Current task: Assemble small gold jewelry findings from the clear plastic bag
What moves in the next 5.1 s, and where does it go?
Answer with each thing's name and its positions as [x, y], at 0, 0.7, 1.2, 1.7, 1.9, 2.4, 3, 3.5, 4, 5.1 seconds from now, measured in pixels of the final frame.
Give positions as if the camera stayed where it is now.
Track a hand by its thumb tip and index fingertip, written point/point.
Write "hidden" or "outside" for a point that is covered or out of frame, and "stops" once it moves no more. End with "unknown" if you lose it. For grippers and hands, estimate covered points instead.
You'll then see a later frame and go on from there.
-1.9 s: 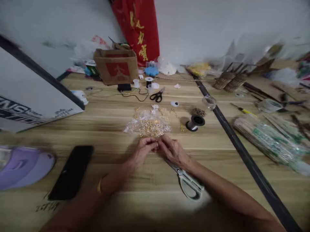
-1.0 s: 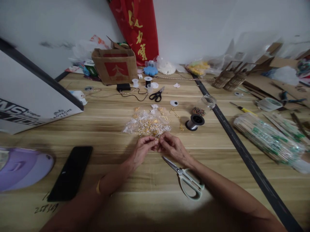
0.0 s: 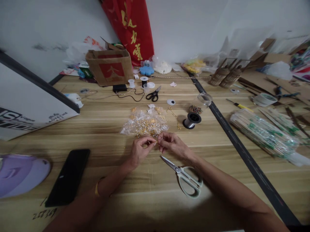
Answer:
right hand: [157, 141]/[159, 143] [157, 141]/[158, 143] [157, 140]/[158, 143] [156, 140]/[157, 142] [156, 139]/[157, 141] [160, 140]/[158, 140] [159, 142]/[155, 141] [159, 142]/[155, 143] [158, 138]/[157, 140] [161, 135]/[160, 139]

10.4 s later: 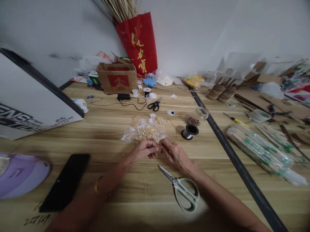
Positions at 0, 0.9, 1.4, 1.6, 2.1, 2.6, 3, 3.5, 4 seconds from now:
left hand: [162, 149]/[157, 154] [161, 148]/[159, 151] [161, 151]/[156, 152] [162, 152]/[157, 152] [162, 151]/[158, 154] [161, 153]/[159, 154] [157, 147]/[157, 149] stops
right hand: [162, 147]/[160, 150] [163, 146]/[161, 149] [162, 147]/[160, 149] [162, 147]/[160, 150] [160, 148]/[161, 152] [159, 152]/[159, 153] [161, 153]/[158, 153] [159, 152]/[158, 156] [159, 150]/[157, 153]

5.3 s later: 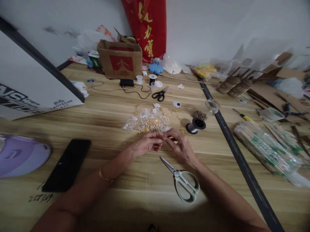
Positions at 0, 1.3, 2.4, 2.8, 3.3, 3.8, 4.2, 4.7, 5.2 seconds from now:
right hand: [164, 138]/[163, 140] [165, 136]/[166, 141] [164, 139]/[162, 140] [165, 138]/[162, 134] [163, 141]/[161, 140] stops

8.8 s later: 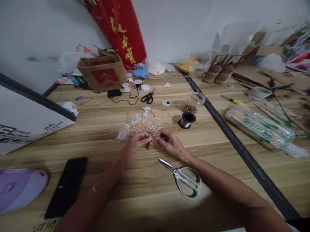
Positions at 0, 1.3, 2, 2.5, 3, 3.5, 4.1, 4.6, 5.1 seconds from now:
small gold jewelry piece: [154, 139] [154, 139] [155, 140] [154, 139] [153, 138] [154, 139] [154, 143] [155, 150] [153, 144]
left hand: [153, 139]/[152, 141] [154, 144]/[154, 141] [154, 143]/[153, 138] [153, 140]/[151, 138] [153, 138]/[151, 139] [155, 142]/[152, 142] [155, 145]/[153, 144] [155, 150]/[153, 149] [156, 148]/[153, 148]
right hand: [156, 138]/[157, 141] [156, 136]/[157, 138] [157, 134]/[158, 137] [157, 134]/[158, 137] [157, 135]/[157, 137] [156, 138]/[156, 140] [154, 140]/[157, 142] [153, 147]/[149, 149] [154, 145]/[153, 148]

